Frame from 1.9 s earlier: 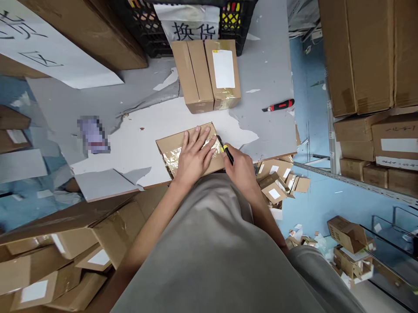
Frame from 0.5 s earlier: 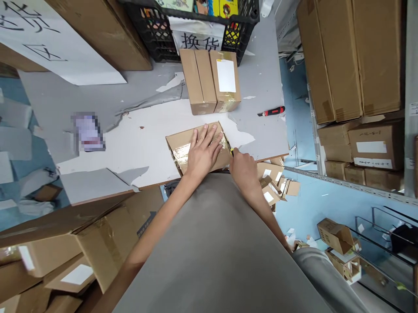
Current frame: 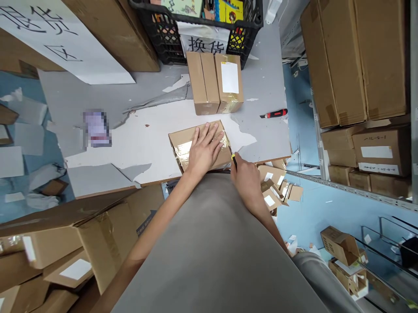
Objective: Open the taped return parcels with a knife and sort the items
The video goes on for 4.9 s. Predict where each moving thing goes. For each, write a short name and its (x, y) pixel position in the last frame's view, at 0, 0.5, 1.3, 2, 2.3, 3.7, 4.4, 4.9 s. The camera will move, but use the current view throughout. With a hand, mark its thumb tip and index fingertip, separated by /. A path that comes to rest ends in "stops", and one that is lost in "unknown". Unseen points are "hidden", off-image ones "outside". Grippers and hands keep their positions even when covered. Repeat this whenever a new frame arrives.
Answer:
taped cardboard parcel: (199, 146) (200, 146) (200, 146) (174, 153) (184, 150) (169, 153) (171, 150) (171, 150)
yellow and black utility knife: (234, 158) (235, 158) (233, 152) (217, 147) (219, 146) (160, 153) (158, 151) (193, 145)
left hand: (221, 144)/(225, 132) (222, 144)/(225, 133) (196, 149)/(167, 130) (137, 162)/(133, 150) (149, 152)/(154, 145) (148, 161)/(149, 149) stops
right hand: (235, 164)/(235, 155) (236, 162)/(235, 155) (234, 157)/(232, 150) (216, 143)/(218, 149) (215, 141)/(219, 148) (154, 157)/(157, 156) (150, 156)/(152, 154) (185, 147)/(188, 149)

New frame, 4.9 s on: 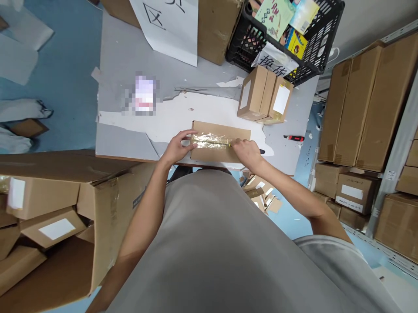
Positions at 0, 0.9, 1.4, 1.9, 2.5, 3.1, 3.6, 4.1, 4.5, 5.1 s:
taped cardboard parcel: (220, 143) (219, 144) (210, 143) (212, 142) (217, 144) (231, 142) stops
yellow and black utility knife: (243, 146) (267, 152) (270, 148) (247, 155) (254, 155) (261, 144) (219, 149) (216, 152) (216, 163) (260, 153)
left hand: (198, 145)/(198, 134) (205, 139)/(195, 135) (196, 139)/(184, 133) (191, 138)/(182, 132) (192, 139)/(185, 132) (214, 127)/(214, 122) (213, 128)/(216, 123) (214, 131)/(216, 126) (213, 126)/(214, 122) (216, 135)/(208, 119)
right hand: (238, 146)/(234, 147) (262, 152)/(254, 151) (263, 148)/(262, 151) (239, 146)/(241, 150) (245, 147)/(249, 153) (256, 144)/(261, 141) (217, 152)/(216, 143) (217, 155)/(215, 149) (217, 168)/(214, 161) (258, 155)/(258, 150)

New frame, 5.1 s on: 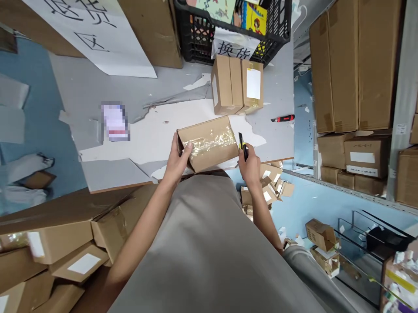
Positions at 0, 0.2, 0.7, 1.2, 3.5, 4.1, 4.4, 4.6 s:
yellow and black utility knife: (244, 147) (250, 146) (259, 139) (256, 143) (253, 147) (260, 141) (263, 145) (263, 145)
left hand: (189, 143)/(179, 129) (198, 142)/(183, 126) stops
right hand: (242, 150)/(242, 144) (239, 153)/(238, 146) (236, 149)/(235, 140) (237, 148)/(236, 138) (240, 158)/(237, 149) (254, 145)/(257, 138) (238, 139)/(242, 128) (226, 137)/(231, 124)

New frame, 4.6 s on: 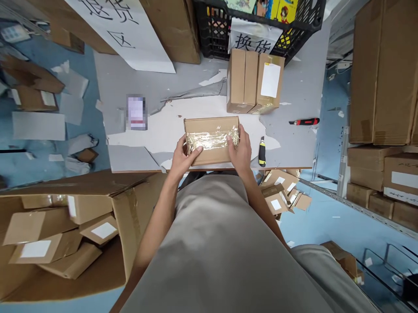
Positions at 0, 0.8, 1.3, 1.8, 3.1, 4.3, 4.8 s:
taped cardboard parcel: (212, 141) (220, 141) (218, 140) (217, 140) (213, 139) (212, 139) (205, 140)
left hand: (201, 146)/(191, 134) (196, 151)/(200, 143) (187, 149)/(195, 140) (184, 146)/(186, 144) (182, 153)/(182, 133) (200, 150)/(182, 125) (165, 145)/(163, 132)

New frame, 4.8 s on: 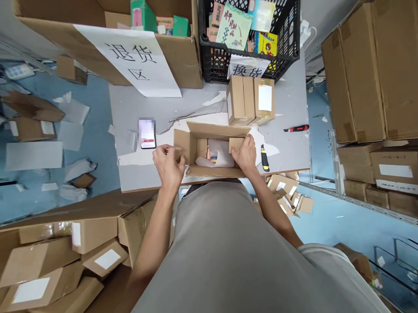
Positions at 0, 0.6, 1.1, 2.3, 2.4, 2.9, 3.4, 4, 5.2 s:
white wrapping sheet: (217, 154) (221, 155) hidden (263, 147) stops
orange booklet: (210, 155) (210, 155) (210, 155) (210, 155) (210, 155) (210, 155) (214, 153) (214, 158) (239, 145)
left hand: (181, 158)/(179, 147) (206, 163)/(207, 158) unknown
right hand: (234, 146)/(243, 135) (228, 156)/(224, 151) (246, 156)/(246, 148) (274, 157)/(284, 152) (275, 154)/(286, 146) (218, 154)/(216, 154) (210, 150)/(212, 149) (218, 153)/(218, 150) (251, 158)/(254, 161)

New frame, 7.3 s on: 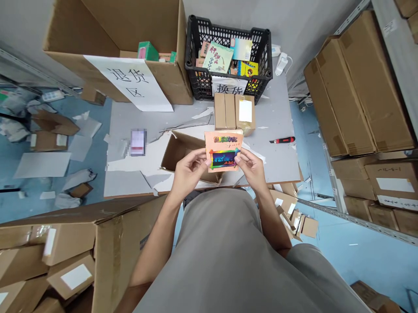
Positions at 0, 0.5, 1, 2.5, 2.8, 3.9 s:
orange booklet: (223, 150) (221, 163) (221, 158) (205, 147) (214, 146) (227, 42)
left hand: (212, 160)/(210, 152) (208, 162)/(205, 163) (208, 161)/(208, 154) (214, 152)/(212, 146) (213, 152)/(210, 144) (196, 154)/(199, 149)
right hand: (235, 157)/(231, 148) (234, 160)/(228, 160) (238, 158)/(232, 155) (209, 165)/(204, 161) (216, 160)/(217, 153) (244, 156)/(248, 154)

